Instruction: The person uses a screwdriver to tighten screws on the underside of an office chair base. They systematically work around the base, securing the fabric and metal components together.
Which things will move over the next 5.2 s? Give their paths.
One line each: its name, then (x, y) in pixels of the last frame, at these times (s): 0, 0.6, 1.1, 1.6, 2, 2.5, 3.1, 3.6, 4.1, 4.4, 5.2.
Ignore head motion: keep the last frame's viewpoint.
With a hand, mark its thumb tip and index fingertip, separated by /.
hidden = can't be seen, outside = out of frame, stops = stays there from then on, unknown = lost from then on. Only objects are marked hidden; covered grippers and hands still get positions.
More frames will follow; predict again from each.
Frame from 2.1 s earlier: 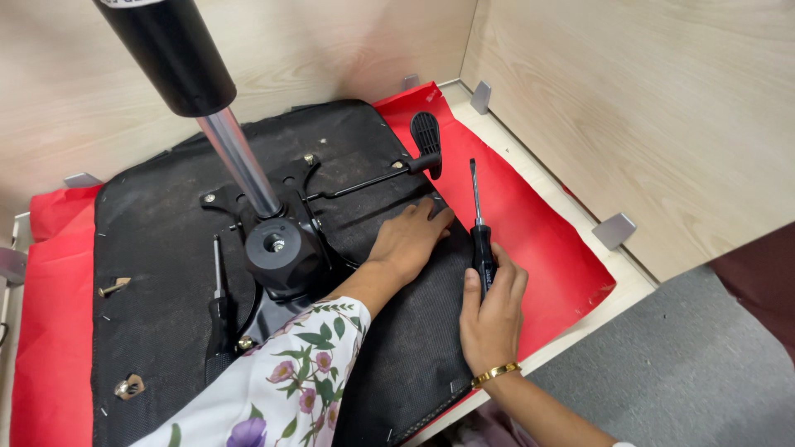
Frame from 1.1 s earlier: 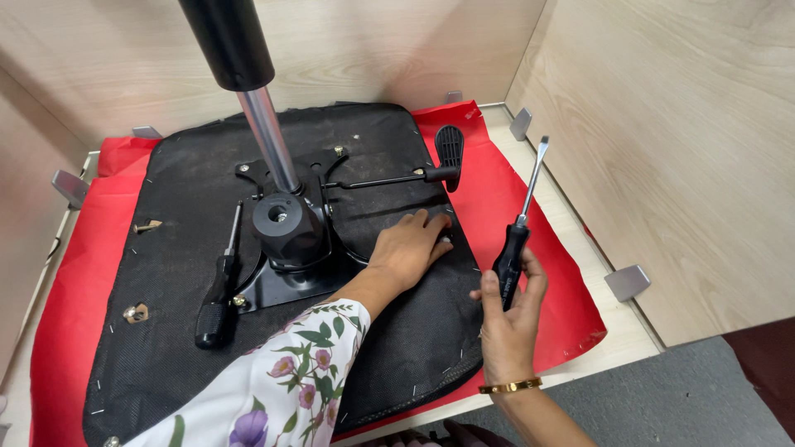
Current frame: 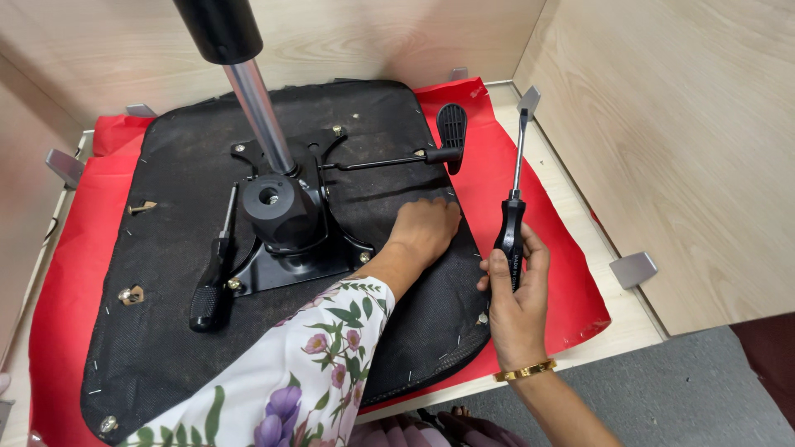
black-handled flathead screwdriver: (513, 211) (514, 227) (510, 231) (532, 250) (578, 264) (581, 285) (565, 279) (535, 253) (534, 261) (524, 259) (514, 253)
left hand: (457, 218)/(446, 215) (452, 234)/(438, 207) (451, 228)/(445, 221) (450, 229)/(435, 223) (453, 303)/(466, 278) (459, 311)/(476, 302) (462, 318)/(481, 308) (440, 286)/(474, 276) (503, 296)/(512, 277) (494, 292)/(501, 272) (521, 287)/(513, 265)
right hand: (494, 252)/(513, 226) (498, 266)/(515, 240) (496, 271)/(513, 244) (542, 258)/(575, 244) (590, 243)/(638, 220) (589, 266)/(639, 239) (563, 262)/(612, 229) (507, 229)/(544, 192) (504, 230)/(554, 206) (541, 228)/(541, 196) (503, 221)/(537, 208)

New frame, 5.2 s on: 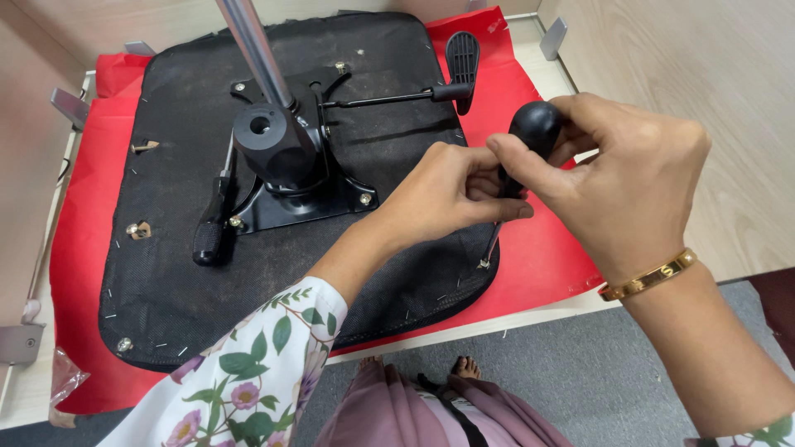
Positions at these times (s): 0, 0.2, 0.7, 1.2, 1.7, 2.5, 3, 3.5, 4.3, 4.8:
black-handled flathead screwdriver: (517, 176) (530, 180) (584, 188) (586, 183) (570, 181) (503, 147) (515, 158) (537, 172) (467, 196) (466, 198)
left hand: (524, 214)/(517, 193) (527, 220)/(525, 197) (471, 267)/(479, 241) (477, 269)/(483, 242) (482, 271)/(489, 243) (505, 266)/(493, 235) (513, 264)/(500, 230) (515, 265)/(502, 243) (496, 264)/(491, 267) (477, 270)/(481, 263)
right hand: (505, 137)/(545, 122) (529, 125)/(562, 120) (635, 120)/(639, 124) (648, 117)/(645, 128) (619, 105)/(614, 114) (490, 72)/(487, 80) (505, 113)/(517, 96) (549, 122)/(558, 113) (492, 154)/(507, 152) (488, 157)/(504, 151)

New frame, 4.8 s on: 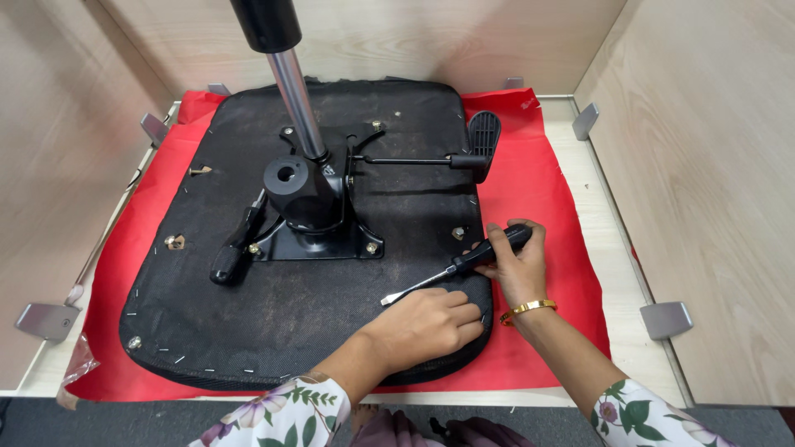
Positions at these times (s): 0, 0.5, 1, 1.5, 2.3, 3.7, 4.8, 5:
black-handled flathead screwdriver: (467, 262) (465, 262) (464, 262) (463, 268) (462, 264) (545, 147) (530, 151) (524, 136)
left hand: (460, 336)/(467, 330) (468, 337)/(476, 330) (474, 339)/(473, 325) (473, 346)/(474, 325) (483, 327)/(455, 320) (447, 156)/(446, 155) (436, 148)/(451, 148) (435, 148)/(451, 148)
right hand: (492, 228)/(511, 224) (491, 227)/(509, 224) (491, 227)/(508, 224) (489, 232)/(510, 227) (492, 229)/(512, 227) (597, 124)/(611, 134) (562, 122)/(593, 144) (546, 111)/(577, 126)

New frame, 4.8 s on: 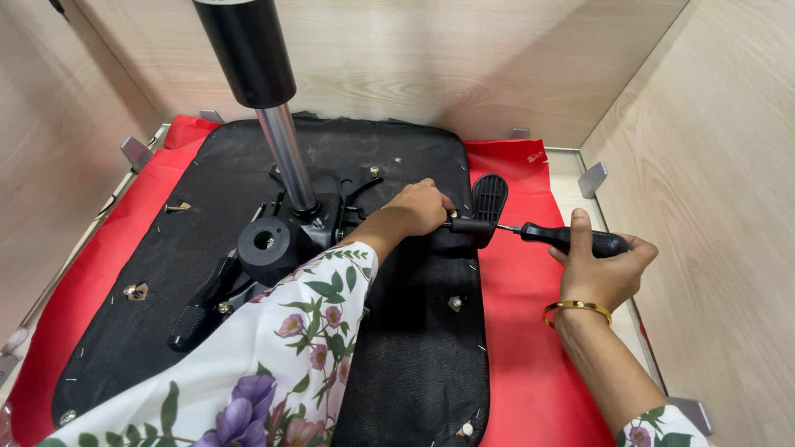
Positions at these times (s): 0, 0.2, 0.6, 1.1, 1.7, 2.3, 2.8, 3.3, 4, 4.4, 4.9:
black-handled flathead screwdriver: (540, 233) (535, 219) (538, 210) (540, 261) (532, 280) (563, 302) (452, 305) (405, 311) stops
left hand: (437, 211)/(453, 210) (436, 211)/(453, 210) (437, 212)/(455, 211) (450, 219)/(458, 209) (455, 219)/(466, 216) (459, 219)/(458, 206) (450, 215)/(460, 210) (455, 217)/(457, 207) (452, 219)/(460, 210) (464, 218)/(454, 209) (452, 222)/(462, 213)
right hand: (577, 208)/(611, 234) (561, 197)/(595, 215) (568, 179)/(583, 206) (582, 257)/(578, 281) (570, 284)/(565, 303) (611, 326)/(600, 331) (483, 305)/(489, 310) (407, 337)/(421, 310) stops

